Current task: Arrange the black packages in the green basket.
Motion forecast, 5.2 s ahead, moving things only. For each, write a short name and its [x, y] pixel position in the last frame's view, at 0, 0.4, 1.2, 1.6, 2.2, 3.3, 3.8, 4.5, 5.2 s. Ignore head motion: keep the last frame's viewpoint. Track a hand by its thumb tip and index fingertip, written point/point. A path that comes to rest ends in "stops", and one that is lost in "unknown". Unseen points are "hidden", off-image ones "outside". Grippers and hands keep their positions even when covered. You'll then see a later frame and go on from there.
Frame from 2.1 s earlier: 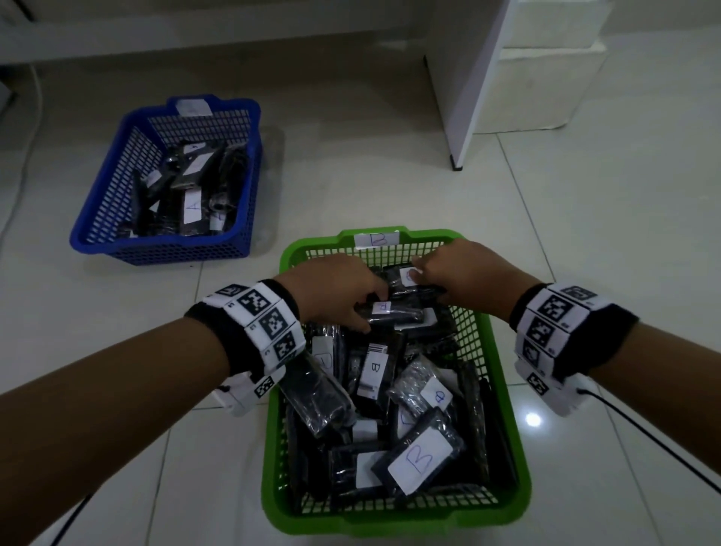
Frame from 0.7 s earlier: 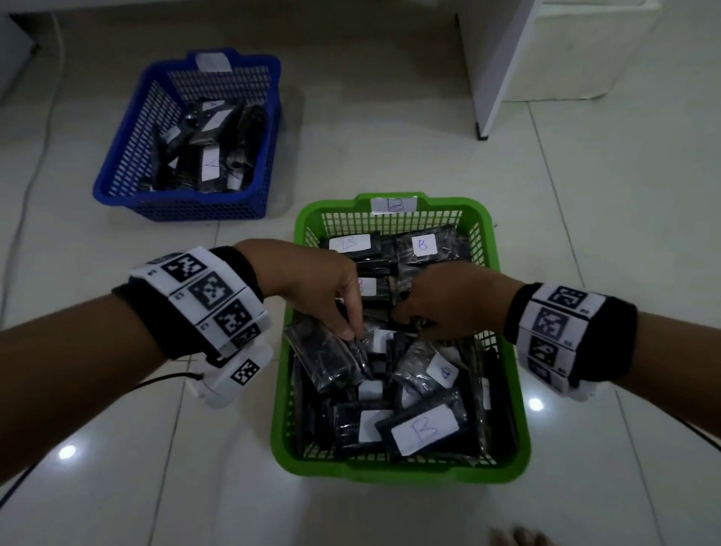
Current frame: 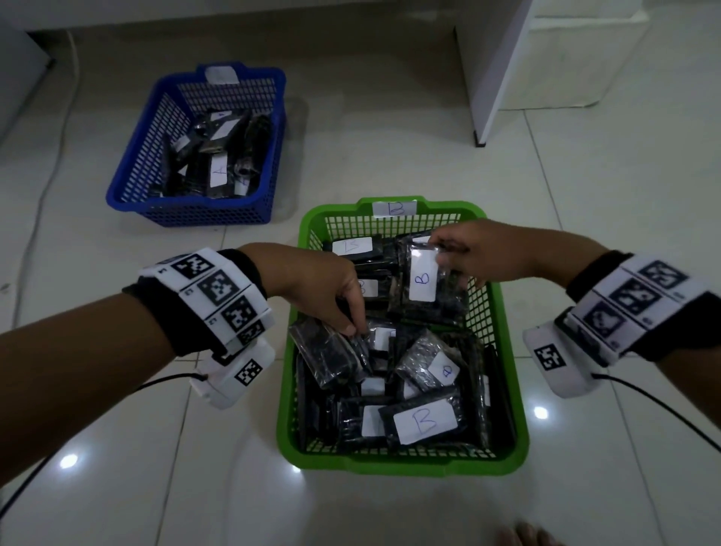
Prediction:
black package with striped B label: [359, 349] [360, 345] [362, 347] [362, 347] [365, 341] stops
black package with long B label: [426, 276] [421, 286] [411, 290] [424, 278] hidden [440, 285] stops
small black package with B label: [373, 288] [373, 288] [373, 288] [373, 288] [373, 288] [397, 284] [345, 213] hidden hidden
flat black package with B label: hidden hidden hidden hidden hidden hidden hidden [390, 286] [379, 249]
left hand: [355, 331]/[369, 330] [354, 328]/[360, 328] [356, 330]/[362, 329] [358, 329]/[362, 330] [350, 313]/[359, 316] [388, 249]/[410, 258] [322, 207]/[328, 201] [359, 276]/[368, 261] [371, 280]/[390, 233]
right hand: [434, 258]/[429, 262] [437, 291]/[455, 279] [434, 312]/[403, 279] [421, 304]/[432, 280] [402, 319]/[390, 310] [415, 270]/[415, 267] [339, 295]/[349, 282] [417, 293]/[414, 267] [410, 243]/[405, 254]

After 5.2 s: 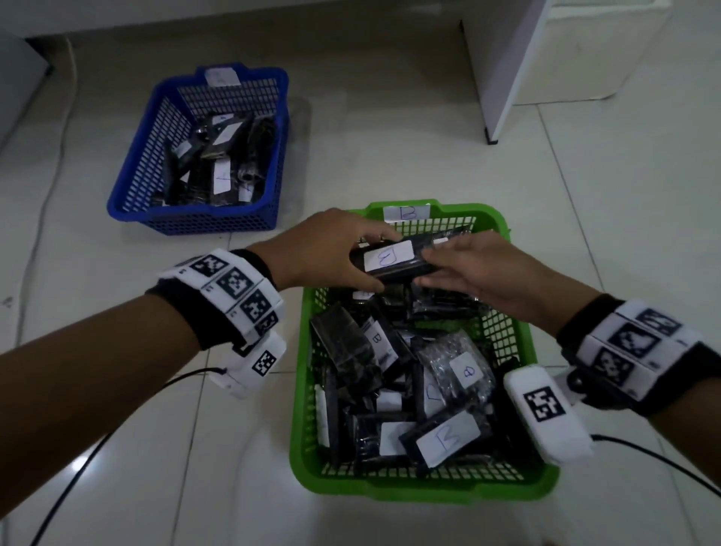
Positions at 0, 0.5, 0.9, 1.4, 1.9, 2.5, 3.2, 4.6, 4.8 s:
large square black package: [344, 343] [344, 343] [344, 343] [339, 326] [320, 294] [314, 293] [295, 326] [371, 481] [385, 478]
black package with large blue B label: [324, 417] [324, 417] [324, 417] [324, 417] [335, 420] [346, 427] [351, 411] [412, 259] [411, 262]
black package with striped B label: [380, 343] [380, 346] [406, 303] [406, 335] stops
flat black package with B label: [392, 257] [379, 285] [378, 293] [376, 307] stops
left hand: [384, 290]/[403, 240] [358, 304]/[375, 276] [356, 307]/[379, 285] [329, 316]/[339, 292] [316, 247]/[328, 260] [307, 238]/[324, 250] [300, 263]/[313, 273] [356, 391]/[373, 358] [372, 417]/[379, 379]
right hand: [425, 251]/[419, 262] [389, 363]/[410, 354] [427, 315]/[429, 309] [413, 307]/[408, 313] [335, 466]/[338, 410] [356, 471]/[320, 412] [357, 462]/[325, 390] [401, 310]/[399, 232] [401, 316]/[396, 239]

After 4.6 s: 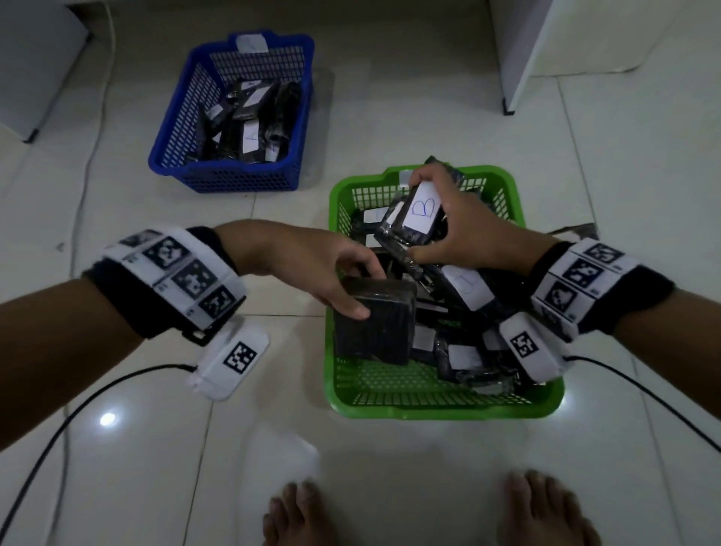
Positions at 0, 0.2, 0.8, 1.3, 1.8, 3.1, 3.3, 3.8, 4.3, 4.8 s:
large square black package: [375, 321] [385, 349] [408, 352] [403, 355] stops
black package with large blue B label: [421, 208] [421, 211] [427, 210] [440, 196] [440, 198] [453, 178] [434, 195] [378, 216] stops
black package with green B label: hidden hidden hidden hidden hidden [430, 169] [413, 189] [452, 193] stops
slim black package with B label: hidden hidden hidden hidden hidden [399, 280] [394, 303] [386, 325] [392, 275] [384, 266]
black package with white B label: hidden hidden hidden hidden hidden [493, 302] [493, 302] [484, 302] [451, 301] [455, 308]
left hand: [366, 314]/[382, 291] [379, 344]/[386, 317] [403, 360]/[384, 337] [428, 342]/[417, 330] [430, 360]/[438, 324] [411, 305]/[390, 281] [384, 382]/[402, 305] [399, 365]/[396, 315] [390, 292]/[407, 239] [461, 310]/[460, 274]
right hand: [409, 254]/[411, 183] [409, 259]/[408, 190] [412, 257]/[411, 189] [414, 244]/[424, 176] [415, 243]/[428, 177] [421, 209]/[455, 158] [402, 237]/[428, 168] [479, 337]/[465, 309] [465, 353]/[435, 277] [474, 344]/[472, 308]

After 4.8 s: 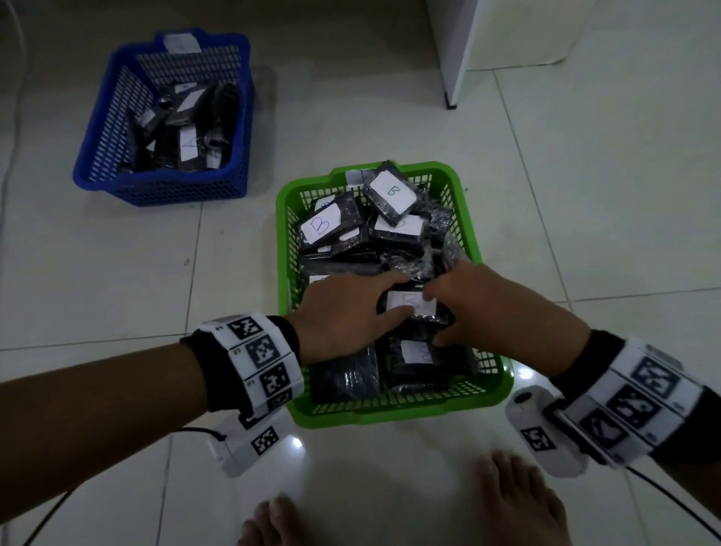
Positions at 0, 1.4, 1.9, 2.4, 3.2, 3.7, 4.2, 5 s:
shiny wrapped package with small B label: hidden [407, 276] [383, 315] [363, 292] [349, 269] [405, 335] [407, 359] hidden
black package with white B label: [411, 305] [426, 303] [426, 303] [426, 303] [446, 313] [440, 287] [440, 255] [443, 249]
left hand: [416, 307]/[414, 270] [413, 282]/[426, 268] [347, 306]/[384, 305] [355, 286]/[359, 278] [334, 249]/[351, 246] [401, 327]/[410, 314] [400, 331]/[423, 320] [436, 373]/[424, 327]
right hand: [431, 338]/[428, 303] [424, 292]/[421, 262] [466, 350]/[389, 374] [429, 385]/[404, 389] [439, 341]/[420, 314] [425, 291]/[412, 282] [414, 258]/[405, 250] [416, 251]/[410, 246]

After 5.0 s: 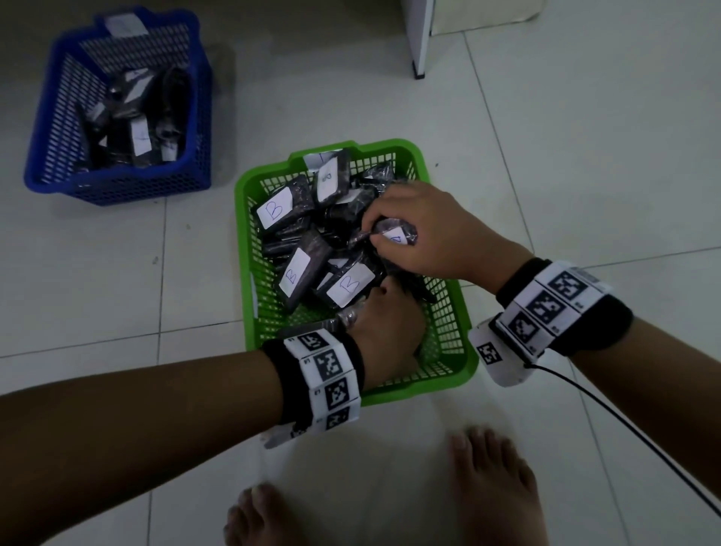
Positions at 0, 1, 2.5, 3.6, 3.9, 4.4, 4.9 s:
black package with wide B label: [350, 283] [350, 283] hidden [299, 295] [335, 293] [332, 330] [374, 328]
black package with white B label: [394, 234] [397, 243] [397, 260] [383, 293] [390, 265] hidden hidden
left hand: [408, 355]/[395, 311] [375, 353]/[411, 310] [393, 293]/[387, 259] [310, 259]/[322, 246] [335, 261]/[334, 240] [354, 301]/[368, 286] [385, 331]/[388, 293]
right hand: [372, 237]/[368, 231] [376, 245]/[369, 237] [413, 250]/[405, 233] [404, 297]/[389, 295] [407, 351]/[389, 284] [417, 300]/[402, 292] [438, 297]/[409, 283]

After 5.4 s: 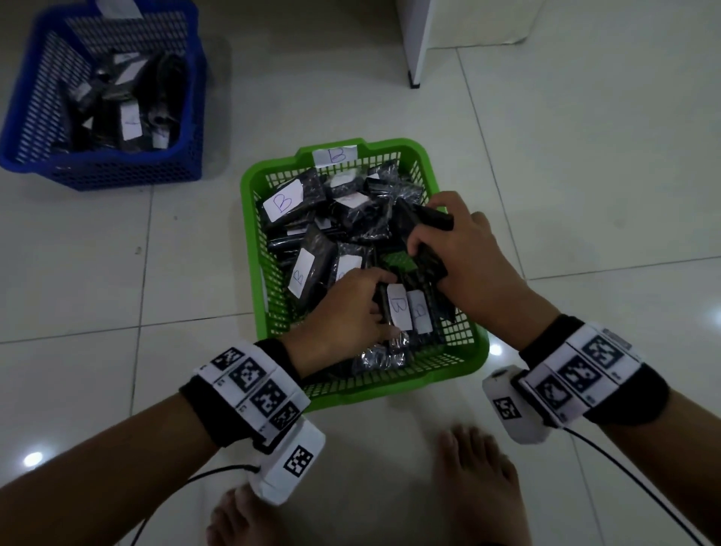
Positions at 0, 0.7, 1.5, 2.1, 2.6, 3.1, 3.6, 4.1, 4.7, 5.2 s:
black package with wide B label: [398, 307] [427, 304] [411, 271] [429, 323] [438, 308] [438, 308] [438, 308] hidden hidden hidden
bunch of black packages: [424, 231] [474, 185] [474, 192] [471, 191] [448, 215] [430, 227] [463, 212] [449, 226] [423, 241] [427, 221]
left hand: [402, 334]/[397, 276] [431, 337]/[406, 275] [405, 290]/[397, 274] [411, 313]/[428, 316] [433, 181]/[429, 196] [392, 229]/[411, 231] [403, 265]/[415, 240] [432, 300]/[431, 267] [395, 227]/[405, 222] [318, 226]/[348, 233]
right hand: [442, 267]/[414, 252] [470, 232]/[479, 193] [452, 244]/[482, 197] [461, 246]/[475, 205] [446, 254]/[432, 224] [454, 247]/[425, 204] [473, 235]/[466, 197] [460, 247]/[460, 238] [421, 279]/[424, 234] [445, 231]/[436, 219]

